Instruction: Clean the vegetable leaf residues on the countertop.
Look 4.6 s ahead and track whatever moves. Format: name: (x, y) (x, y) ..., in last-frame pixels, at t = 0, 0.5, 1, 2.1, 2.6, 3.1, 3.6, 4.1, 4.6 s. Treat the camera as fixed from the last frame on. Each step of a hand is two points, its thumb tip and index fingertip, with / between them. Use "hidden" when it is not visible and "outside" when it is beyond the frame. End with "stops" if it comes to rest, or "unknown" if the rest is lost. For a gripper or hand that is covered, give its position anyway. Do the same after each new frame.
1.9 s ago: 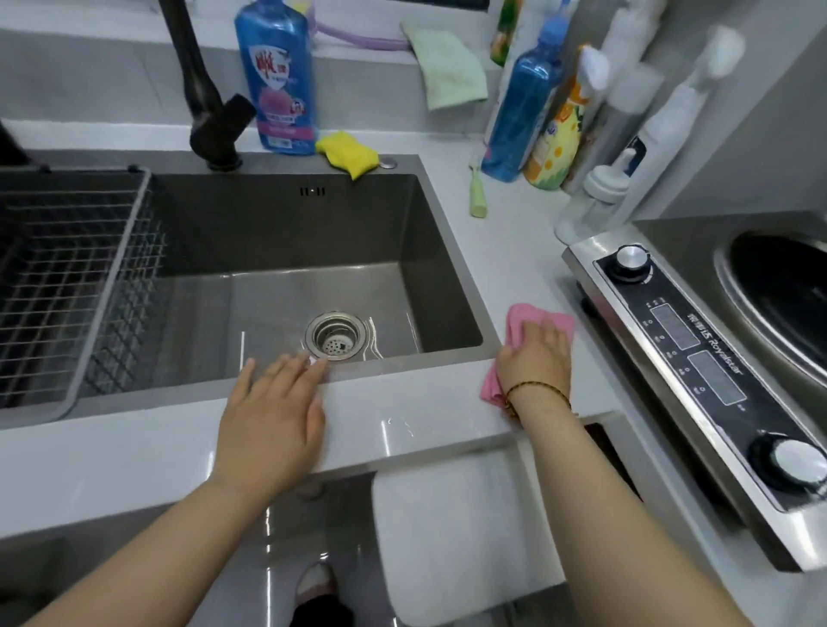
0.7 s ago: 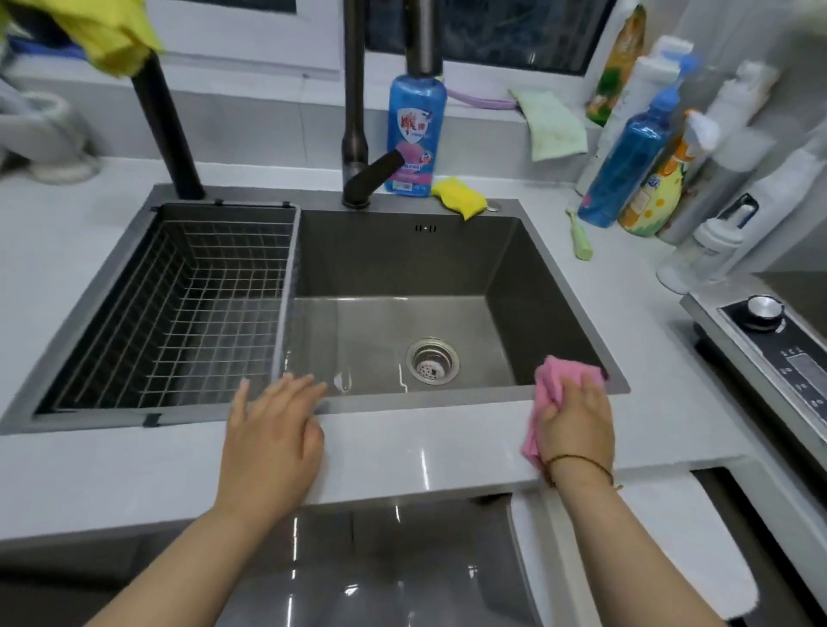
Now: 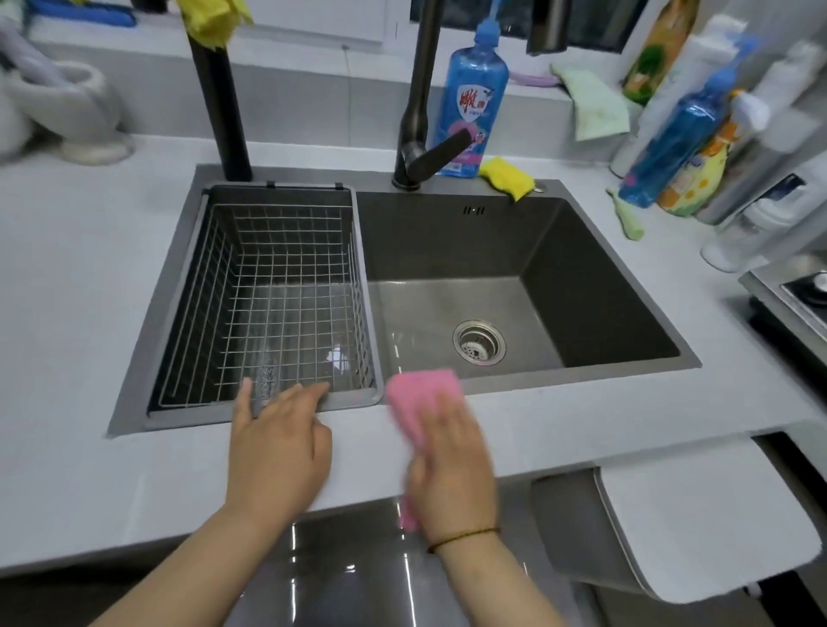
pink cloth: (424, 420) (385, 438) (82, 508) (23, 354) outside (7, 321) (129, 252) (97, 225) (161, 208)
left hand: (311, 420)/(319, 399) (188, 436)/(216, 401) outside outside outside outside (135, 221)/(116, 189) (104, 191)/(91, 171) (162, 173)/(153, 156)
right hand: (423, 455)/(417, 403) (379, 480)/(378, 433) (109, 596)/(39, 479) (124, 238)/(126, 210) (143, 245)/(148, 215) (154, 240)/(178, 209) (167, 240)/(187, 212) (118, 203)/(140, 173) (282, 198)/(295, 165)

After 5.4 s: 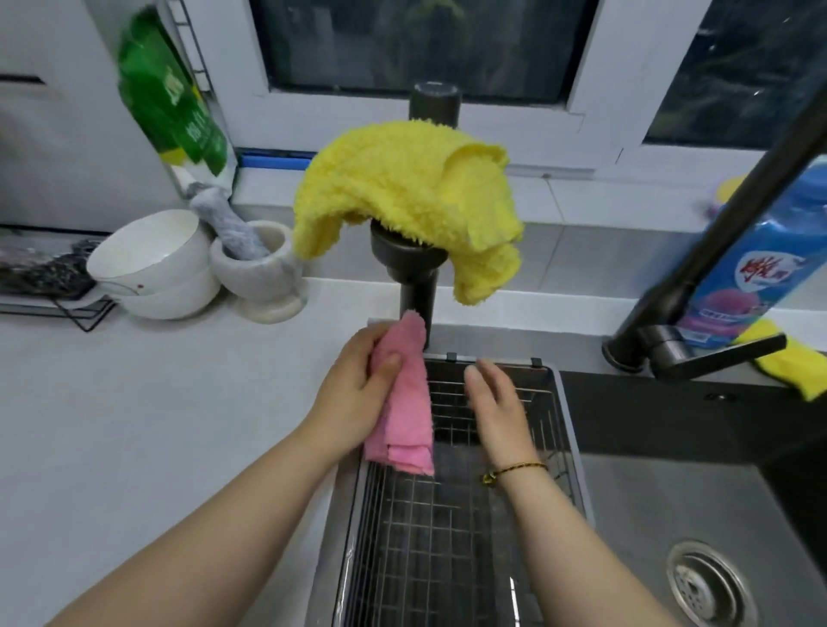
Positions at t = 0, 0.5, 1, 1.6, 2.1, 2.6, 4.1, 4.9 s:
pink cloth: (402, 396) (529, 288) (491, 326) (540, 326) (567, 360) (785, 511) outside outside
yellow sponge: (791, 359) (791, 359) (791, 359) (791, 359) (791, 359) (791, 359) outside outside
left hand: (402, 351)/(405, 323) (396, 371)/(388, 331) (391, 372)/(393, 330) (389, 373)/(392, 331) (389, 371)/(389, 333) (530, 411)/(533, 386) outside outside
right hand: (457, 368)/(462, 357) (519, 328)/(526, 289) (475, 332)/(453, 318) (508, 328)/(511, 309) (581, 375)/(558, 359) (789, 490)/(766, 461) outside outside

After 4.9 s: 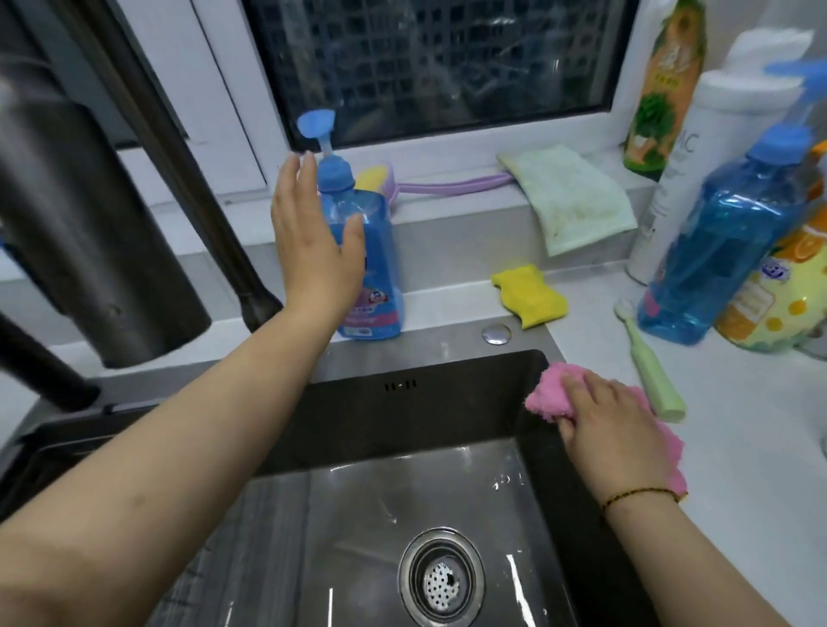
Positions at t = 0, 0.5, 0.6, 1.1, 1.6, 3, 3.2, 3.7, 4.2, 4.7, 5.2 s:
pink cloth: (597, 416) (592, 414) (593, 412) (502, 293) (422, 336) (475, 348) (483, 361) (399, 506) (391, 567) (374, 560) (342, 539)
blue dish soap pump bottle with pink label: (362, 262) (369, 253) (372, 248) (368, 214) (361, 218) (350, 251) (351, 262) stops
dark faucet lever handle: (280, 356) (280, 356) (280, 356) (280, 356) (280, 356) (280, 356) (280, 356) (292, 344) stops
left hand: (347, 209)/(299, 153) (392, 170)/(328, 159) (381, 154)/(352, 147) (369, 122)/(352, 108) (356, 122)/(342, 108) (346, 169)/(331, 163) (332, 188)/(291, 168) (301, 351)/(313, 313) (290, 350)/(305, 326) stops
right hand: (555, 400)/(560, 359) (566, 456)/(564, 402) (566, 454)/(565, 402) (500, 314)/(495, 287) (392, 341)/(388, 308) (456, 358)/(432, 322) (467, 366)/(442, 336) (382, 452)/(397, 442) (384, 496)/(386, 488) (364, 490)/(362, 486) (338, 468)/(332, 473)

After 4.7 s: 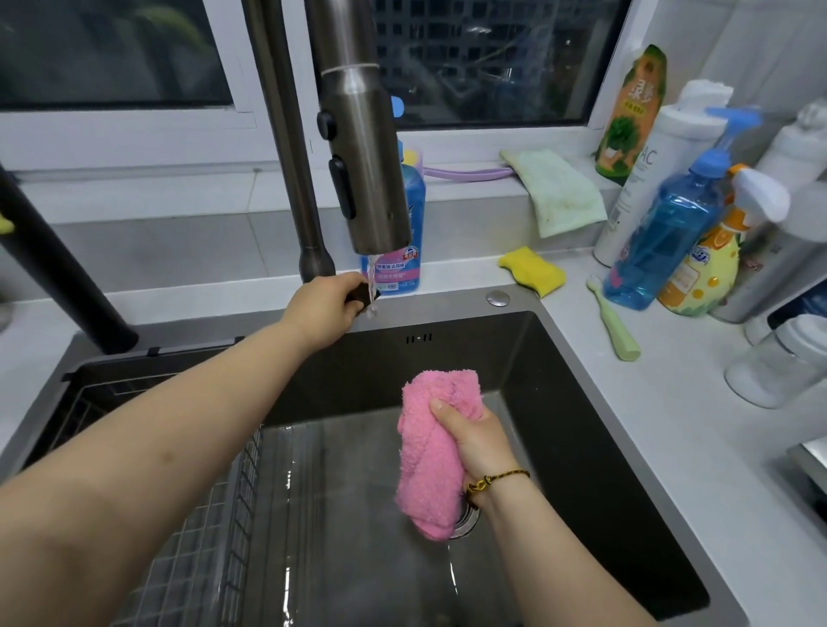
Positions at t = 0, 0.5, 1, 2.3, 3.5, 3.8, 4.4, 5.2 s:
pink cloth: (437, 450) (409, 439) (386, 425) (382, 456) (385, 460) (385, 462) (419, 459) (408, 436)
left hand: (360, 298)/(367, 283) (359, 298)/(368, 280) (364, 398)/(381, 410) (373, 392)/(392, 421) (371, 398)/(396, 424) (366, 391)/(394, 414) (345, 298)/(364, 303) (379, 417)/(392, 428)
right hand: (425, 402)/(424, 399) (402, 388)/(398, 392) (412, 373)/(379, 377) (381, 410)/(388, 442) (388, 403)/(393, 430) (384, 401)/(384, 432) (428, 396)/(430, 432) (427, 405)/(427, 406)

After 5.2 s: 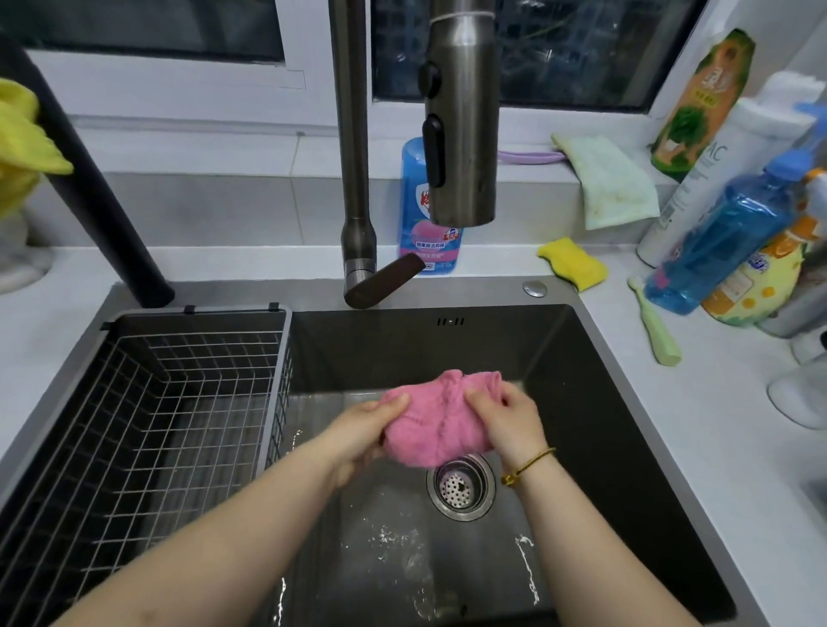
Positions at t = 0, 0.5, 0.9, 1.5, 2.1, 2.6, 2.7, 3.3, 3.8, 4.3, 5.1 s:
pink cloth: (441, 419) (409, 422) (416, 446) (410, 453) (404, 405) (385, 404) (379, 397) (403, 467) (397, 456) (392, 447) (393, 401)
left hand: (413, 397)/(425, 409) (423, 397)/(426, 404) (453, 475)/(449, 465) (410, 469)/(407, 445) (410, 373)/(413, 369) (404, 356)/(406, 355) (398, 346)/(404, 348) (437, 495)/(449, 492) (417, 479)/(413, 483) (390, 451)/(384, 431) (423, 367)/(417, 380)
right hand: (463, 389)/(462, 390) (395, 474)/(417, 371) (404, 390)/(401, 394) (410, 456)/(406, 424) (401, 406)/(403, 400) (371, 443)/(380, 431) (362, 445)/(379, 429) (380, 418)/(376, 416) (410, 449)/(399, 426) (398, 435)/(390, 414) (369, 426)/(362, 424)

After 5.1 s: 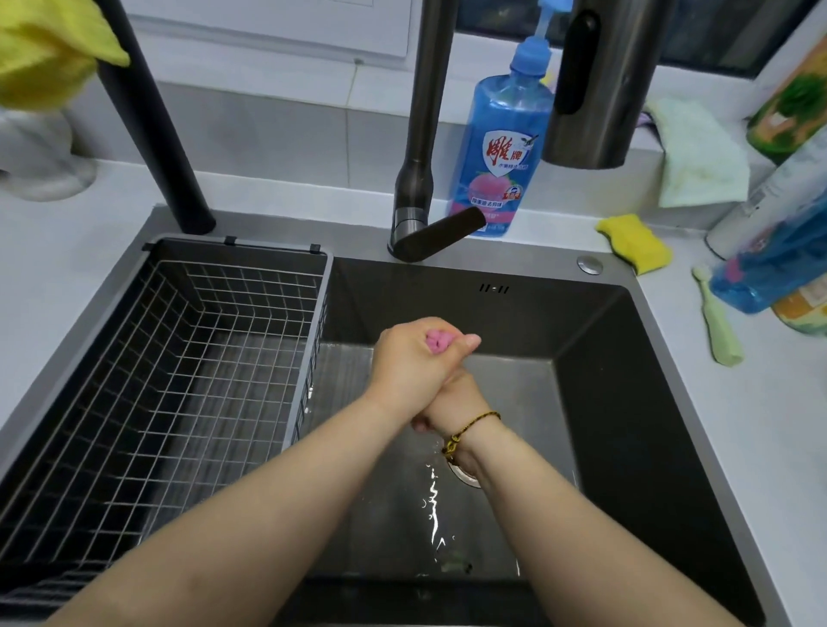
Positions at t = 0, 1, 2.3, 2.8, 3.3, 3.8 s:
pink cloth: (437, 362) (438, 365) (613, 425) (622, 434) (692, 458) (758, 467)
left hand: (472, 331)/(468, 344) (425, 338)/(446, 320) (586, 408)/(588, 411) (671, 437)/(654, 403) (681, 372)/(703, 384) (757, 449)/(764, 409)
right hand: (406, 384)/(403, 381) (410, 394)/(428, 358) (644, 393)/(639, 389) (637, 415)/(656, 425) (763, 432)/(763, 436) (780, 470)/(791, 430)

